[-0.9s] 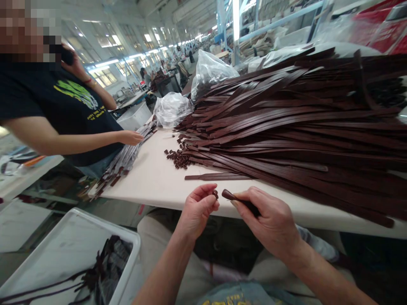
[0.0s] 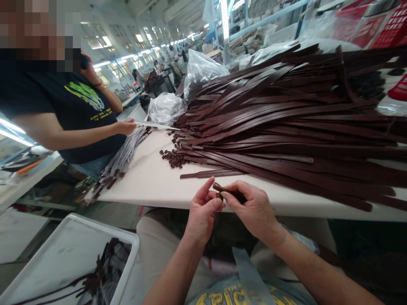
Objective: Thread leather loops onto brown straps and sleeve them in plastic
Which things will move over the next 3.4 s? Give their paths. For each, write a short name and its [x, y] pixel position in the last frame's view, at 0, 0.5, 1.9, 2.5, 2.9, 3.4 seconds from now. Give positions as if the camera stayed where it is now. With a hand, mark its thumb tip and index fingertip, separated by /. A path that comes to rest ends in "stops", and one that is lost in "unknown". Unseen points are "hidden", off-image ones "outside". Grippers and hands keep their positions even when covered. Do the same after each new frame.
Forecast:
brown leather strap: [231, 193] [231, 198] [240, 216] [232, 213] [228, 214] [230, 217]
small brown leather loop: [219, 197] [213, 192] [223, 212] [213, 206] [214, 207] [210, 206]
left hand: [221, 200]/[212, 179] [214, 193]/[206, 179] [223, 215]/[226, 206] [217, 208]/[220, 202] [219, 211]/[222, 206] [210, 207]/[213, 203]
right hand: [224, 192]/[221, 194] [227, 196]/[224, 198] [232, 215]/[230, 220] [231, 217]/[226, 213] [231, 218]/[231, 224] [236, 224]/[233, 220]

